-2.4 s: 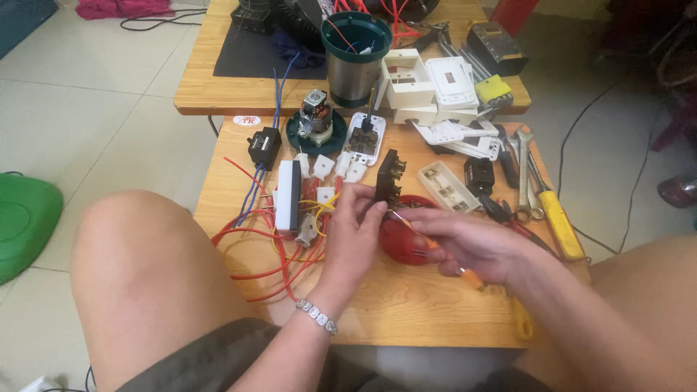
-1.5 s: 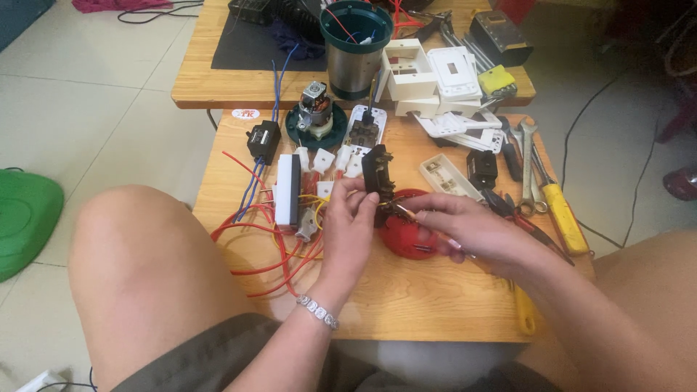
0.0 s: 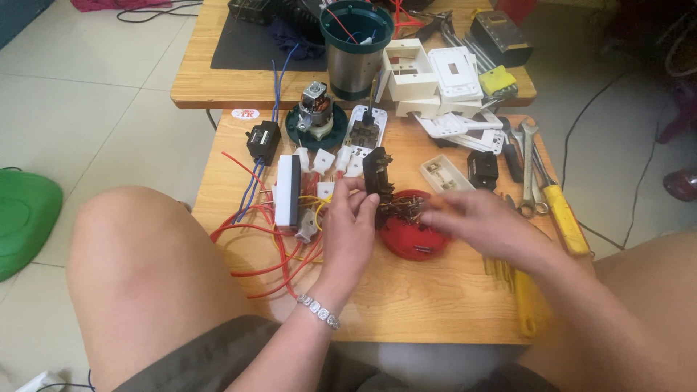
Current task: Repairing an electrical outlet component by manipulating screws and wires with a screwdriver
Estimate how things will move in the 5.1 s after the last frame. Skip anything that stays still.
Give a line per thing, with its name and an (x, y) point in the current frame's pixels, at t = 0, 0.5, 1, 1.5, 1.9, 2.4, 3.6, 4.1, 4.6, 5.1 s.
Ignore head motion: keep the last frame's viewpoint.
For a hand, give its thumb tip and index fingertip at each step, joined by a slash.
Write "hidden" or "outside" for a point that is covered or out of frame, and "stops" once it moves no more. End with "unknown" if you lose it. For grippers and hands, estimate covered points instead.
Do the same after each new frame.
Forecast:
orange tester screwdriver: (438, 205) (419, 208) (430, 241) (421, 208) (422, 207) (427, 238) (421, 210) (419, 223) (427, 225) (424, 225)
right hand: (426, 219)/(425, 212) (398, 218)/(404, 212) (410, 209)/(401, 217) (403, 210)/(399, 221) (406, 210)/(399, 221) (410, 209)/(403, 219) (399, 222)/(402, 214) (401, 219)/(399, 230) (392, 220)/(398, 217) (401, 208)/(398, 218)

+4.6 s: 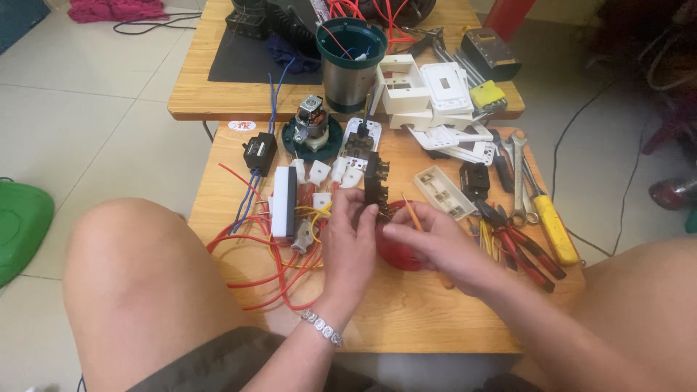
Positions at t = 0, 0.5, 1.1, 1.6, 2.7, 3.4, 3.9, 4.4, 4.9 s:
orange tester screwdriver: (423, 234) (420, 233) (405, 225) (403, 225) (404, 225) (405, 222) (409, 227) stops
black outlet base with metal terminals: (376, 183) (367, 183) (358, 185) (362, 187) (368, 185) stops
left hand: (373, 207)/(367, 195) (365, 205)/(357, 193) (354, 202)/(346, 190) (356, 204)/(351, 189) (361, 204)/(356, 189) stops
right hand: (388, 229)/(394, 226) (397, 217)/(394, 227) (410, 235)/(403, 220) (407, 236)/(404, 220) (403, 239)/(402, 223) (405, 234)/(404, 219) (406, 241)/(411, 229) stops

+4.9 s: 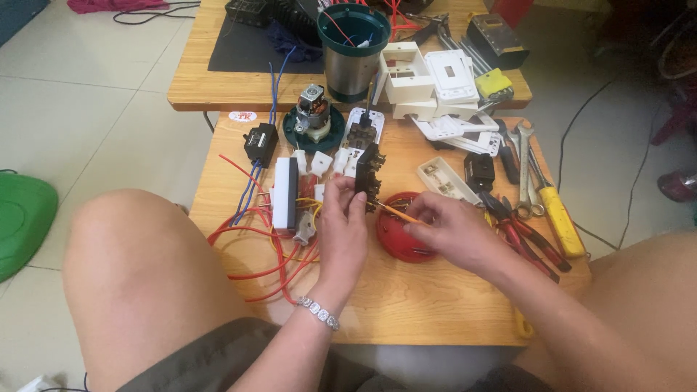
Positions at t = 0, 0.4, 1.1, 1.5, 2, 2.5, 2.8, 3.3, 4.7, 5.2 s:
orange tester screwdriver: (409, 218) (403, 216) (412, 230) (442, 202) (426, 201) (474, 180) (483, 182) (481, 179) (459, 190) (460, 190)
black outlet base with metal terminals: (368, 176) (371, 177) (375, 177) (351, 178) (385, 178) (441, 158) (450, 174) (458, 167) stops
yellow wire with white plug: (311, 205) (311, 205) (311, 205) (311, 205) (311, 205) (311, 205) (316, 204) (315, 197) (329, 207) (336, 207)
left hand: (361, 194)/(358, 180) (364, 197)/(360, 181) (369, 196)/(363, 182) (348, 181)/(334, 177) (395, 196)/(379, 178) (366, 222)/(376, 192) (351, 214)/(360, 196) (358, 202)/(361, 197) (371, 238)/(369, 194) (371, 258)/(375, 234)
right hand: (408, 233)/(409, 220) (413, 223)/(408, 222) (407, 218)/(405, 233) (397, 220)/(409, 194) (396, 212)/(398, 209) (434, 189)/(452, 195) (446, 203)/(475, 196) (448, 187)/(482, 179) (443, 205)/(448, 201) (449, 209)/(451, 209)

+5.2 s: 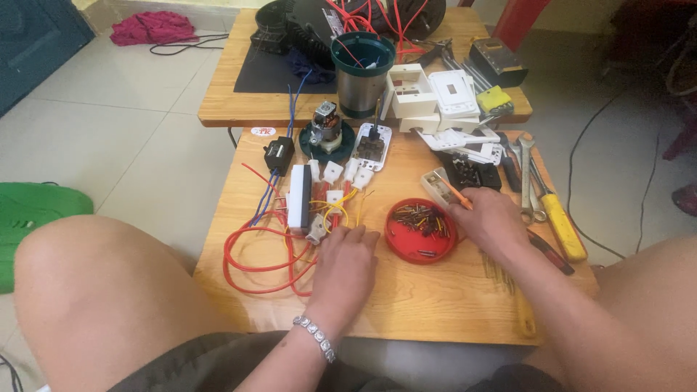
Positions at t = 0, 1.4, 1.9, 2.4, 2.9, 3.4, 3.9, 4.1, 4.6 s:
orange tester screwdriver: (460, 196) (448, 232) (447, 230) (442, 230) (447, 220) (437, 252) (431, 223) (427, 217) (421, 223)
white power outlet with black back: (298, 197) (298, 197) (299, 193) (288, 167) (321, 165) (354, 190) (370, 201) (373, 213) (379, 216)
red round dish of screws: (420, 231) (406, 249) stops
left hand: (375, 258)/(379, 236) (345, 213)/(351, 202) (315, 207)/(292, 205) (309, 172)/(284, 160) (310, 170)/(321, 176) (353, 204)/(337, 172) (371, 218)/(352, 179) (377, 232)/(361, 187) (384, 232)/(366, 194)
right hand: (449, 214)/(451, 214) (436, 246)/(442, 241) (435, 243)/(438, 239) (431, 246)/(436, 234) (431, 231)/(435, 225) (448, 255)/(439, 250) (444, 224)/(433, 226) (440, 220)/(427, 215) (433, 224)/(421, 220)

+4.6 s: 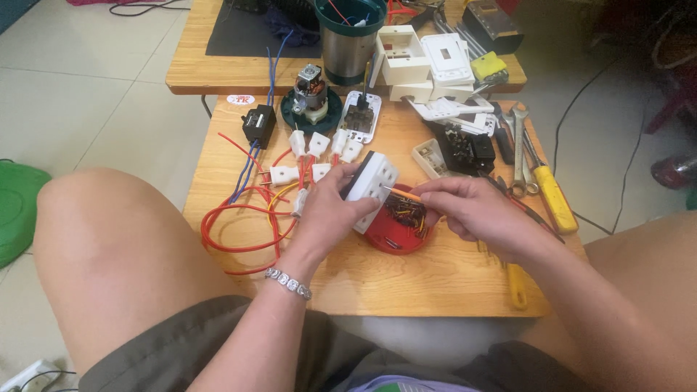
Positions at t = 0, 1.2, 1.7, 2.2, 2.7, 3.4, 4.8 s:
orange tester screwdriver: (414, 197) (418, 221) (418, 224) (413, 229) (422, 234) (416, 227) (417, 224)
white power outlet with black back: (369, 191) (379, 186) (385, 191) (386, 197) (382, 188) stops
left hand: (374, 207)/(355, 167) (380, 210)/(375, 170) (383, 212)/(380, 182) (375, 218)/(382, 188) (377, 207)/(379, 180) (375, 209)/(376, 172) (375, 210)/(378, 171)
right hand: (427, 198)/(413, 194) (414, 213)/(412, 227) (422, 237)/(409, 223) (419, 242)/(404, 226) (426, 226)/(408, 216) (419, 227)/(399, 208) (421, 238)/(406, 215)

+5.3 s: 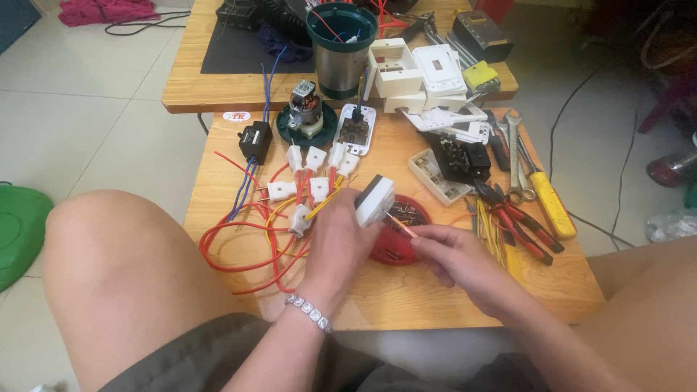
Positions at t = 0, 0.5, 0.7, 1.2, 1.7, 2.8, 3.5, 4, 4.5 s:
orange tester screwdriver: (411, 232) (411, 233) (411, 232) (412, 228) (414, 225) (425, 237) (423, 242) stops
right hand: (418, 244)/(407, 236) (419, 246)/(408, 236) (419, 243)/(408, 234) (420, 238)/(408, 227) (421, 232)/(410, 222) (429, 226)/(428, 242) (427, 241)/(408, 231) (428, 242)/(411, 224) (423, 259)/(411, 225)

